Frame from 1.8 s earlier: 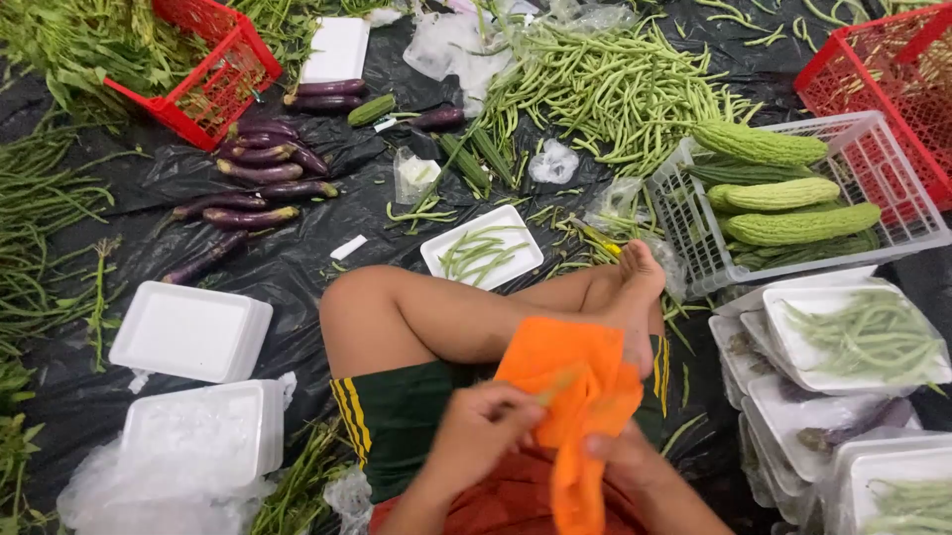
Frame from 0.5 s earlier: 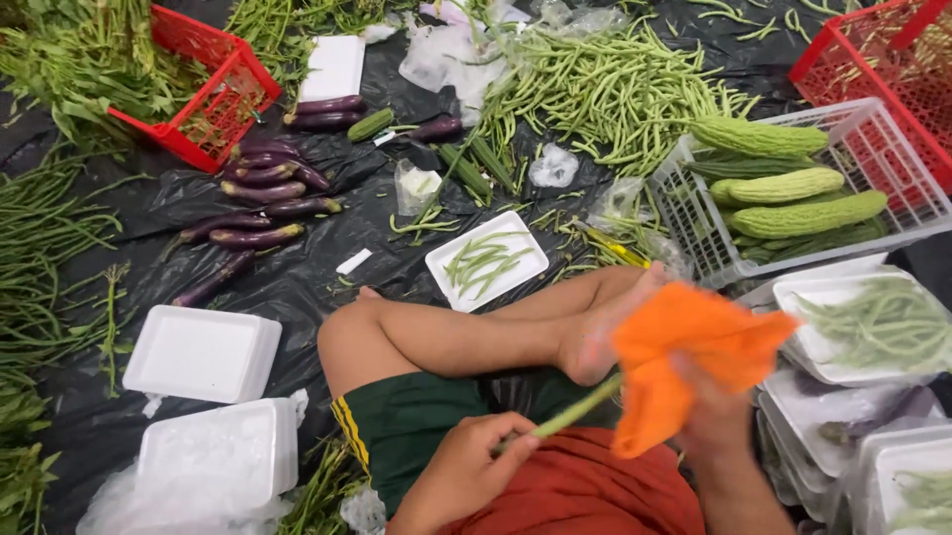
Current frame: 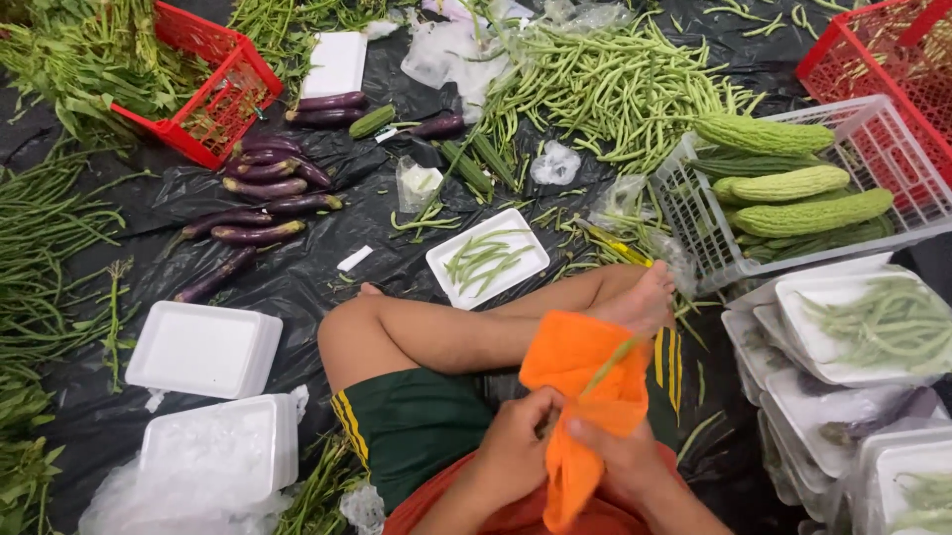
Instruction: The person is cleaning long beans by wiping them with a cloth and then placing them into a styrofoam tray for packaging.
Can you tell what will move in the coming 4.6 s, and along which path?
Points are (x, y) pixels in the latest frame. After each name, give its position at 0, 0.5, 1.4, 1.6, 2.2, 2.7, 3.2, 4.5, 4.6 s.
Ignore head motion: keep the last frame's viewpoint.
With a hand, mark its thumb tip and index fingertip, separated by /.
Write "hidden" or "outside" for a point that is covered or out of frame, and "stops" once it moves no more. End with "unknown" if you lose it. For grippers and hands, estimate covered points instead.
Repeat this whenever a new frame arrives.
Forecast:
orange cloth: (585, 398) (641, 366) (710, 354) (662, 370) (578, 403) (555, 426) (555, 430) (599, 405) (609, 395)
long green bean: (598, 376) (576, 416) (551, 370) (528, 348) (593, 370) (549, 394) (494, 424) (386, 376) (404, 372)
left hand: (573, 431)/(572, 424) (567, 427)/(567, 431) (511, 413)/(518, 417) (511, 400)/(524, 393) (542, 447)/(560, 433) (534, 440)/(530, 423) (494, 435)/(493, 421) (418, 382)/(415, 371) (437, 386)/(435, 374)
right hand: (577, 432)/(575, 397) (637, 373)/(636, 349) (725, 356)/(705, 331) (680, 373)/(657, 350) (575, 412)/(577, 389) (555, 449)/(539, 403) (552, 455)/(537, 405) (597, 428)/(593, 399) (612, 424)/(607, 392)

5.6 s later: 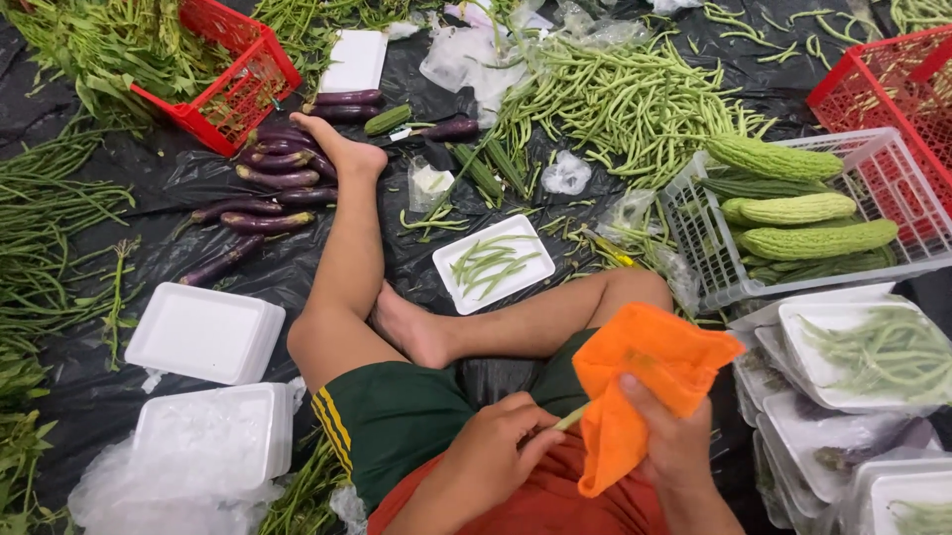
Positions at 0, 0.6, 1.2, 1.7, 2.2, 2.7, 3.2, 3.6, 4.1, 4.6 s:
orange cloth: (647, 379) (541, 380) (510, 384) (513, 387) (514, 386) (545, 336) (561, 337) (559, 333) (551, 339) (526, 364)
long green bean: (571, 418) (496, 355) (466, 336) (468, 337) (460, 344) (469, 307) (472, 276) hidden hidden hidden
left hand: (554, 438)/(554, 433) (502, 375)/(503, 362) (486, 358)/(481, 357) (484, 357)/(488, 353) (462, 344)/(474, 339) (467, 328)/(476, 334) (483, 292)/(479, 287) (484, 318)/(480, 314) (500, 341)/(513, 345) (326, 133)/(343, 135)
right hand: (632, 387)/(645, 362) (534, 391)/(537, 350) (500, 401)/(500, 349) (512, 391)/(503, 358) (503, 393)/(505, 359) (544, 335)/(548, 331) (554, 335)/(560, 326) (560, 334)/(557, 322) (569, 338)/(557, 342) (566, 336)/(565, 305)

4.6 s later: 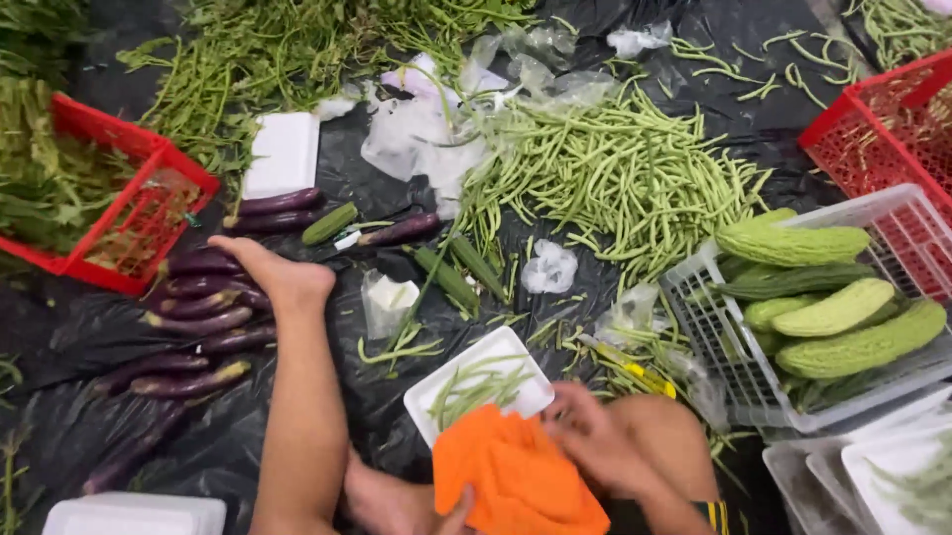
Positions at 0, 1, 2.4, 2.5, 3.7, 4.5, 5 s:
orange cloth: (510, 473) (489, 466) (464, 445) (468, 446) (478, 460) stops
curved green bean: hidden hidden hidden hidden (444, 409) (477, 488) (469, 438)
left hand: (207, 240)/(239, 218) (192, 220)/(230, 204) (154, 235)/(201, 200) stops
right hand: (552, 431)/(547, 388) (603, 315)/(606, 307) (482, 477)/(469, 465) (483, 479)/(470, 466) (460, 458)/(448, 442) (512, 495)/(492, 492) (496, 455)/(478, 436)

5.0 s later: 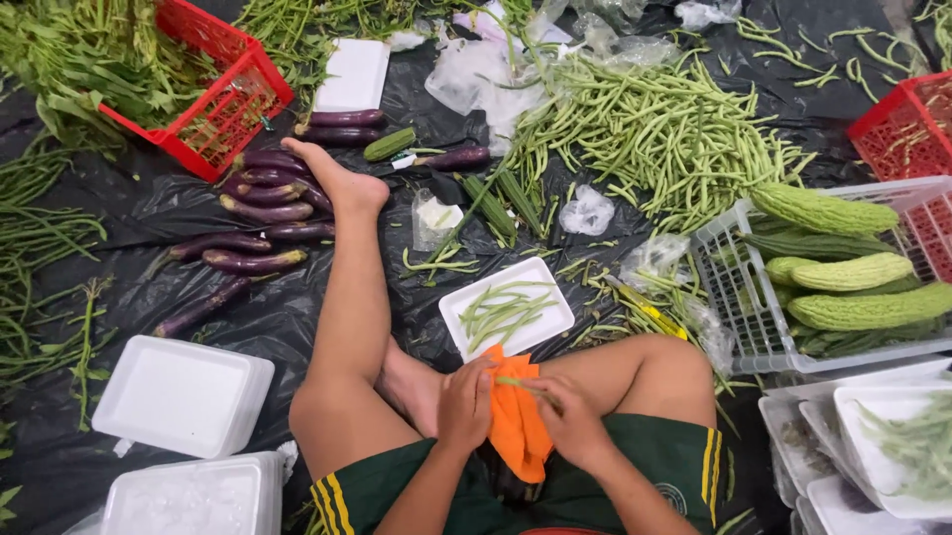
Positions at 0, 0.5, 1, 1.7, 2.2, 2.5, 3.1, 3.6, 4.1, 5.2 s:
orange cloth: (516, 412) (516, 415) (515, 418) (519, 409) (514, 417) (513, 408) (522, 433) (526, 419) (524, 421) (506, 414)
curved green bean: (516, 383) (514, 393) (503, 372) (513, 377) (522, 381) (494, 364) (509, 418) (518, 367) (521, 370) (501, 377)
right hand: (540, 402)/(525, 384) (531, 406)/(527, 398) (523, 387)/(522, 381) (521, 445)/(511, 420) (540, 419)/(525, 394) (500, 416)/(504, 415) (513, 392)/(511, 373) (526, 367)/(532, 356) (524, 376)/(519, 360) (512, 381)/(509, 372)

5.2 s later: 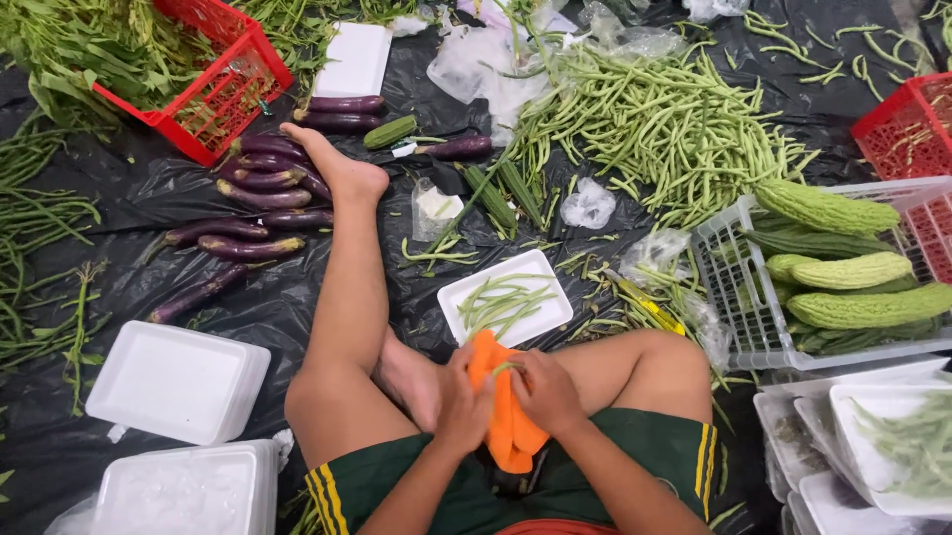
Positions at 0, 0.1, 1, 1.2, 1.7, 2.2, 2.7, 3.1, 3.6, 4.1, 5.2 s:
curved green bean: (501, 369) (488, 380) (481, 377) (482, 376) (484, 374) (481, 374) (481, 372) (481, 373) (482, 373) (482, 373) (507, 398)
right hand: (512, 373)/(509, 364) (510, 374)/(507, 367) (511, 372)/(505, 366) (512, 372)/(506, 366) (512, 376)/(510, 363) (512, 376)/(511, 362) (513, 376)/(511, 361) (513, 375)/(510, 362) (513, 377)/(510, 363) (513, 377)/(511, 362) (534, 424)/(526, 417)

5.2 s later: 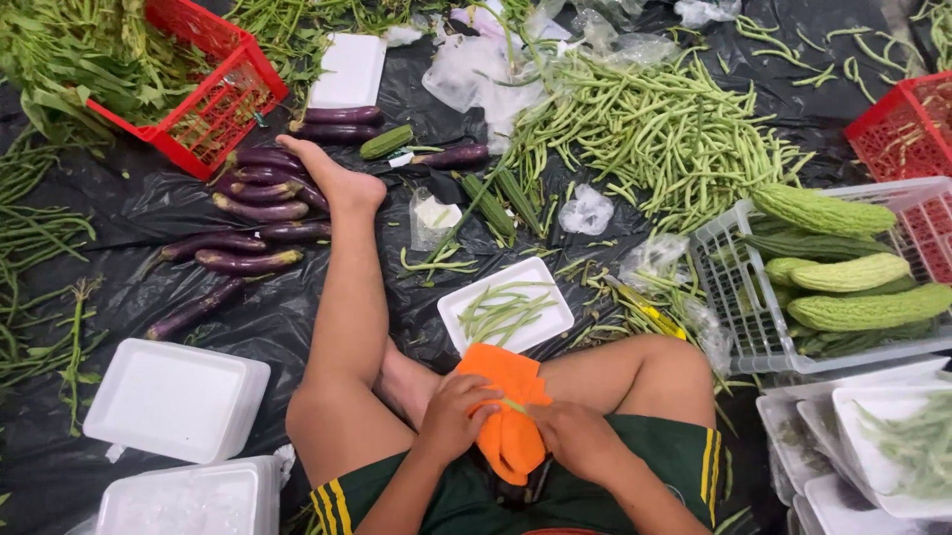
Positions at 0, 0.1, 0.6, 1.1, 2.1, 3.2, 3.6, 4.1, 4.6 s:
orange cloth: (506, 409) (505, 408) (505, 404) (503, 397) (508, 380) stops
curved green bean: (512, 404) (512, 405) (534, 426) (544, 369) (506, 380) (511, 378) (503, 392) (528, 412) (501, 374)
left hand: (277, 142)/(306, 127) (277, 141)/(304, 125) (268, 142)/(302, 123) (266, 147)/(303, 142) (272, 157)/(295, 134) (272, 169)/(284, 154) (268, 173)/(294, 144) (266, 177)/(290, 145) (271, 173)/(297, 141)
right hand: (539, 431)/(531, 423) (541, 429)/(532, 419) (573, 443)/(553, 445) (561, 407)/(549, 382) (527, 412)/(511, 367) (521, 414)/(514, 372) (518, 428)/(506, 401) (561, 433)/(547, 424) (520, 413)/(511, 404)

